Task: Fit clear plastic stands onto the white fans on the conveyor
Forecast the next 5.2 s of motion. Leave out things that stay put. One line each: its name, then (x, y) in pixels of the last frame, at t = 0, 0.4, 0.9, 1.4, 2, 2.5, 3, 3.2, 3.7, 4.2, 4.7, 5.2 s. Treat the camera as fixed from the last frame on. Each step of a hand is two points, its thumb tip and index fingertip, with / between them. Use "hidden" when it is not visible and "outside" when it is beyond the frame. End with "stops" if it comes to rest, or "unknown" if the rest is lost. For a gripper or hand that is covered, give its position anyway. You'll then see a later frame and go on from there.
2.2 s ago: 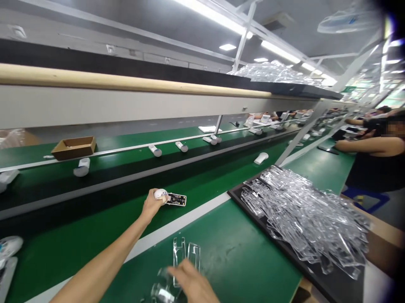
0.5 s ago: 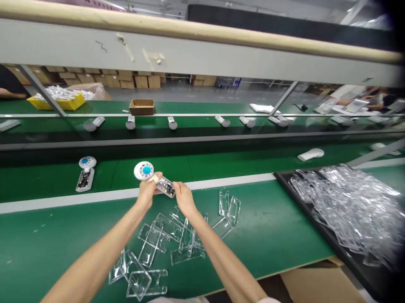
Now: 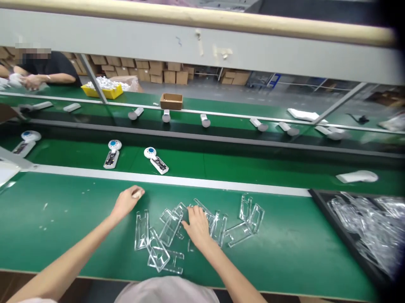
bunch of clear plastic stands: (163, 236) (163, 236) (164, 233) (167, 232) (176, 229) (183, 221) (209, 229) (211, 233) (192, 233) (209, 219) (206, 209) (185, 246)
left hand: (144, 191)/(144, 191) (139, 217)/(141, 211) (137, 215)/(137, 214) (132, 210)/(134, 211) (170, 215)/(173, 210) (176, 207)/(175, 209) (173, 223)/(183, 219) (173, 219)/(176, 221) (193, 222)/(189, 228) (167, 221)/(167, 217) (146, 230)/(146, 235) (176, 224)/(177, 226)
right hand: (186, 220)/(185, 209) (186, 211)/(183, 206) (174, 231)/(179, 221) (169, 240)/(158, 234) (179, 221)/(182, 211) (175, 211)/(176, 206) (205, 218)/(204, 212) (207, 225)/(208, 219) (200, 219)/(191, 223) (205, 215)/(207, 209) (202, 209)/(204, 202) unknown

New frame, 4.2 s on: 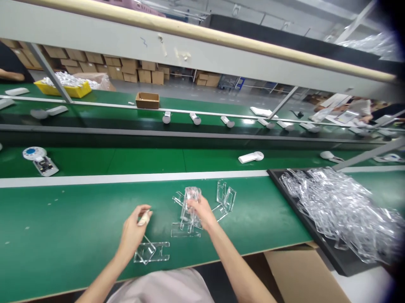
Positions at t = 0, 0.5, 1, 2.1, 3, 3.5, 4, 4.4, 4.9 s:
white handheld fan: (251, 157) (251, 157) (251, 157) (251, 157) (251, 157) (251, 157) (251, 157) (251, 157) (218, 153)
bunch of clear plastic stands: (191, 207) (187, 199) (168, 235) (213, 270) (216, 291) (285, 257) (349, 229) hidden hidden
left hand: (151, 213)/(150, 211) (130, 228)/(131, 233) (159, 212)/(161, 215) (158, 257)/(161, 243) (209, 288)/(199, 265) unknown

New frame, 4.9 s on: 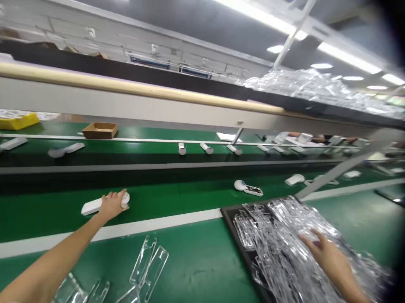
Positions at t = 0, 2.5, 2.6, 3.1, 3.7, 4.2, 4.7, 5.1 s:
white handheld fan: (106, 203) (80, 198) outside stops
bunch of clear plastic stands: (120, 282) (120, 282) (120, 282) (102, 299) (101, 301) (99, 299) outside (115, 296)
left hand: (128, 204)/(127, 190) (115, 202)/(115, 202) (128, 218)/(127, 220) (140, 255)/(138, 259) (125, 273)/(133, 263) outside outside/(77, 296) (63, 291)/(82, 268)
right hand: (301, 232)/(310, 233) (158, 285)/(143, 267) (159, 278)/(147, 264) (150, 254)/(160, 244) (154, 283)/(149, 255) outside/(133, 282) (100, 301)/(120, 263) (121, 290)/(136, 257)

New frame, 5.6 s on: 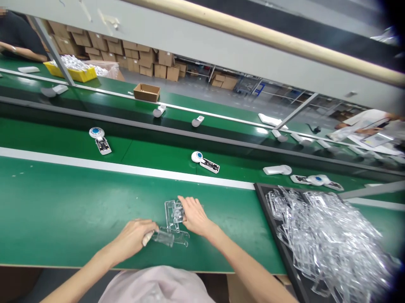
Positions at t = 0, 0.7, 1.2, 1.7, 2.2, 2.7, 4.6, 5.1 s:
bunch of clear plastic stands: (174, 219) (182, 220) (170, 228) (177, 217) (178, 222) (182, 222) hidden hidden
left hand: (151, 231)/(159, 236) (142, 252)/(155, 249) (136, 245)/(150, 248) unknown
right hand: (187, 217)/(179, 198) (200, 216)/(190, 205) (176, 226)/(166, 223) (187, 226)/(182, 212) (192, 233)/(187, 217) (196, 239)/(189, 222) unknown

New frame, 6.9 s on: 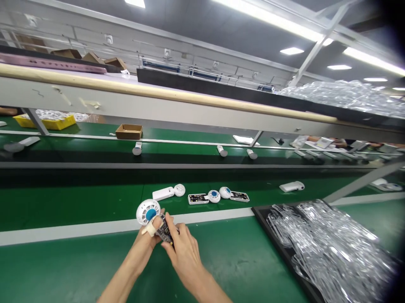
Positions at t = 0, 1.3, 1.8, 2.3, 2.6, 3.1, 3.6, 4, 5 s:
white handheld fan: (156, 221) hidden hidden hidden hidden (39, 203) (39, 203) hidden hidden
white handheld fan: (169, 193) (169, 193) (158, 197) (150, 201) (165, 232) (176, 240) (167, 226) (158, 237) (64, 180)
white handheld fan: (204, 198) (204, 198) (204, 198) (204, 198) (204, 198) (204, 198) (204, 198) (204, 198) (108, 198)
bunch of clear plastic stands: hidden hidden (294, 227) (238, 239) (216, 262) stops
clear plastic stand: hidden hidden hidden hidden hidden (190, 236) (170, 235) (172, 234) (69, 183)
clear plastic stand: hidden hidden hidden hidden (231, 244) (231, 244) (231, 244) (231, 244) (233, 235)
right hand: (167, 242)/(166, 214) (275, 223)/(276, 215) (299, 237)/(297, 226) (250, 254)/(237, 238) (219, 255)/(212, 239) (181, 244)/(184, 223) (172, 249)/(176, 222) (186, 219)/(175, 227) (231, 235)/(236, 234)

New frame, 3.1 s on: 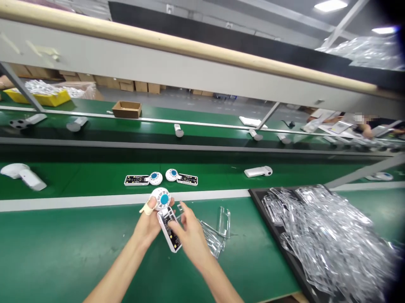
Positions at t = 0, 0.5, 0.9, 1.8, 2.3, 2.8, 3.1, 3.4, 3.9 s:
white handheld fan: (166, 216) (156, 203) (146, 213) (40, 153) (40, 153) (40, 153) (40, 153) hidden hidden
white handheld fan: (143, 179) (143, 179) (143, 179) (107, 181) (128, 186) (154, 193) (157, 193) (151, 200) (153, 176)
clear plastic stand: (180, 214) (159, 212) (161, 211) (47, 157) (47, 157) (47, 157) (47, 157) hidden hidden
clear plastic stand: (223, 222) (223, 222) (223, 222) (227, 213) (205, 196) (154, 199) (162, 200) (165, 206) (161, 182)
left hand: (156, 195)/(165, 195) (146, 192)/(157, 186) (161, 209)/(159, 203) (107, 172)/(111, 165) unknown
right hand: (173, 220)/(179, 201) (165, 223)/(170, 200) (180, 197)/(169, 204) (225, 213)/(231, 212) (203, 200)/(205, 193) (154, 207)/(159, 187) (161, 212)/(164, 190) (176, 198)/(170, 195) (191, 211)/(195, 206)

